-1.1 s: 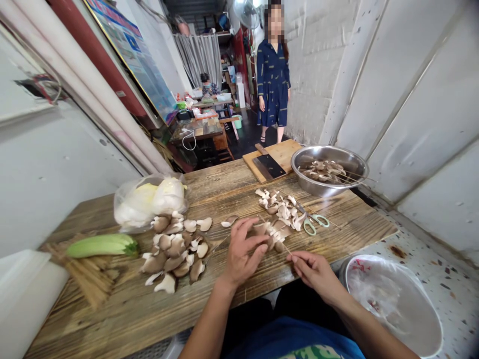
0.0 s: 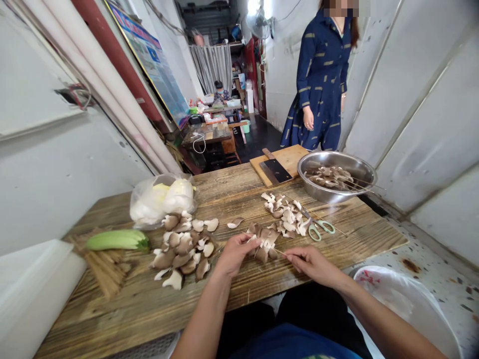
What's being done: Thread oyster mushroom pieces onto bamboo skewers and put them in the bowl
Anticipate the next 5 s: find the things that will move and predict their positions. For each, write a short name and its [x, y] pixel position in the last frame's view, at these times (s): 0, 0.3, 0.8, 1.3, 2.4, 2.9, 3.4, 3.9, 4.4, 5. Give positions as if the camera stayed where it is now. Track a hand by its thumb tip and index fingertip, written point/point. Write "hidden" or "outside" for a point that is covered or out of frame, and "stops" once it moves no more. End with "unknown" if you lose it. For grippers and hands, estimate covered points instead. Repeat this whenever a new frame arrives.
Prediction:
bamboo skewer full of oyster mushrooms: [264, 245] [268, 245] [262, 245] [264, 245] [267, 248] [265, 249] [264, 252] [264, 252] [263, 252] [269, 236]
left hand: [262, 241]/[260, 241] [261, 240]/[261, 239] [255, 238]/[254, 241] [252, 236]/[253, 242] [258, 244]/[251, 248] [261, 245]/[254, 249] [262, 248]/[259, 251] [263, 249]/[261, 250] [263, 252]/[260, 252] [248, 231]/[252, 237]
right hand: [287, 257]/[280, 261] [291, 254]/[279, 248] [285, 250]/[274, 245] [287, 248]/[277, 245] [288, 249]/[278, 246] [287, 249]/[276, 246] [286, 250]/[274, 248] [285, 251]/[274, 248] [285, 252]/[273, 250] [298, 241]/[287, 238]

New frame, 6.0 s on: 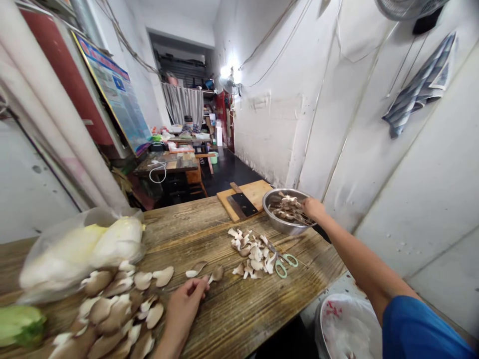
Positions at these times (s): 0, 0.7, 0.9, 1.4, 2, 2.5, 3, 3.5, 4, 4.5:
thin bamboo skewer: hidden hidden [283, 249] [265, 248] [241, 270] [238, 295] [236, 297] [236, 296] stops
right hand: [304, 202]/[305, 205] [283, 243]/[285, 247] [282, 244]/[285, 247] [270, 264]/[269, 266] [249, 283]/[242, 276] [261, 315]/[249, 306] [258, 314]/[248, 309] [257, 314]/[246, 306] [257, 313]/[244, 306] [254, 307]/[243, 304]

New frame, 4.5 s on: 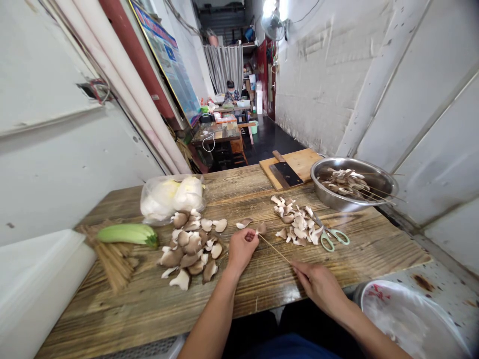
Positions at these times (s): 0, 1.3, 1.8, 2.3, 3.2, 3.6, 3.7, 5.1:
thin bamboo skewer: [278, 253] [266, 242] [288, 238] [307, 237] [280, 242] [277, 241] [278, 241] [274, 233]
small brown oyster mushroom piece: [261, 229] [268, 238] [284, 230] [285, 234] [285, 240] [283, 240] [282, 239] [276, 228]
small pale oyster mushroom piece: hidden hidden hidden [281, 231] [254, 222] [255, 221] [255, 221] [266, 226]
left hand: [257, 237]/[259, 237] [243, 224]/[243, 224] [244, 225]/[242, 224] [283, 233]/[284, 235] [251, 221]/[249, 220] [253, 221]/[251, 220] [253, 221]/[251, 220] [266, 226]/[264, 225]
right hand: [297, 270]/[285, 264] [283, 256]/[273, 251] [301, 255]/[291, 244] [322, 257]/[312, 245] [304, 269]/[292, 257] [300, 267]/[288, 255] [300, 266]/[288, 254] [291, 253]/[282, 243]

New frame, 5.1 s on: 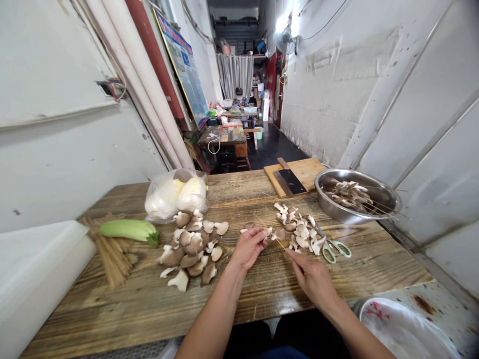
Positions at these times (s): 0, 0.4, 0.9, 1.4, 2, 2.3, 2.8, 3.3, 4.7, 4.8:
thin bamboo skewer: [276, 239] [274, 236] [272, 234] [276, 239] [265, 242] [266, 241] [266, 242] [267, 241] [271, 238] [271, 237]
small pale oyster mushroom piece: [269, 232] [269, 232] [266, 231] [270, 234] [263, 242] [264, 240] [264, 241] [264, 240] [270, 238] [270, 237]
slender oyster mushroom piece with white stem: [247, 228] [247, 228] [247, 228] [247, 228] [248, 217] [249, 216] [249, 216] [250, 215] [270, 227] [269, 226]
left hand: [269, 232]/[267, 231] [267, 232]/[266, 230] [257, 226]/[256, 224] [245, 224]/[244, 228] [245, 219]/[243, 220] [246, 219]/[244, 220] [246, 219]/[244, 220] [247, 219]/[244, 220] [267, 230]/[264, 231] [262, 224]/[260, 228]
right hand: [293, 261]/[284, 250] [288, 256]/[279, 247] [279, 245]/[272, 244] [282, 248]/[274, 245] [277, 255]/[269, 253] [278, 254]/[270, 251] [278, 254]/[270, 251] [278, 254]/[270, 251] [281, 251]/[273, 246] [282, 250]/[274, 244]

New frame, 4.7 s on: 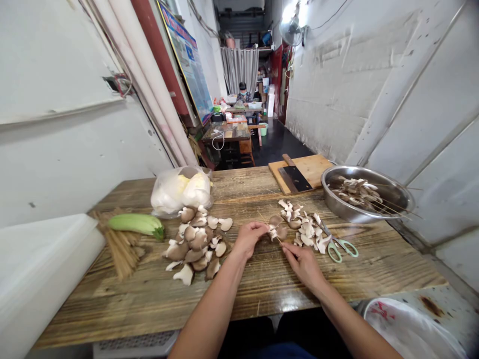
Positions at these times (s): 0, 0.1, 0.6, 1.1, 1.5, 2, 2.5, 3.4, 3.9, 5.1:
thin bamboo skewer: [275, 235] [275, 234] [331, 221] [320, 239] [301, 242] [299, 242] [279, 248] stops
small brown oyster mushroom piece: [281, 232] [281, 231] [342, 228] [330, 240] [316, 241] [300, 243] [285, 245] stops
small pale oyster mushroom piece: [274, 235] [274, 234] [331, 224] hidden hidden hidden [276, 247] stops
slender oyster mushroom piece with white stem: [274, 224] [273, 223] [336, 213] [322, 228] [307, 231] [290, 234] [275, 238] stops
thin beige oyster mushroom piece: hidden hidden hidden [285, 232] [270, 232] [264, 224] [259, 221] [254, 223] [254, 223] [258, 225]
left hand: [271, 227]/[268, 228] [266, 221]/[264, 225] [288, 238]/[288, 235] [281, 237]/[281, 237] [263, 235]/[263, 232] [264, 228]/[262, 225] [257, 222]/[257, 222] [256, 224]/[254, 224] [255, 224]/[254, 224] [259, 224]/[256, 226]
right hand: [285, 249]/[276, 243] [286, 248]/[278, 242] [340, 252]/[334, 239] [333, 263]/[323, 251] [313, 262]/[304, 253] [310, 264]/[300, 254] [292, 266]/[282, 258] [293, 266]/[284, 260] [293, 266]/[282, 258] [292, 264]/[281, 257]

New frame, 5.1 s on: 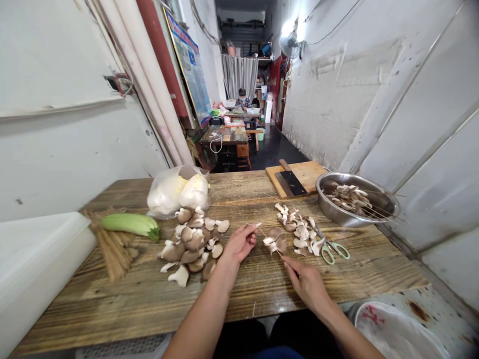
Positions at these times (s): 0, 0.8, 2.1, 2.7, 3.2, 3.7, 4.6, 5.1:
thin beige oyster mushroom piece: [255, 226] [268, 230] [265, 241] [261, 245] [260, 243] stops
left hand: [256, 226]/[253, 228] [265, 228]/[264, 227] [259, 226]/[254, 224] [255, 223]/[248, 216] [255, 224]/[249, 217] [256, 223]/[248, 217] [255, 224]/[245, 223] [257, 226]/[249, 225]

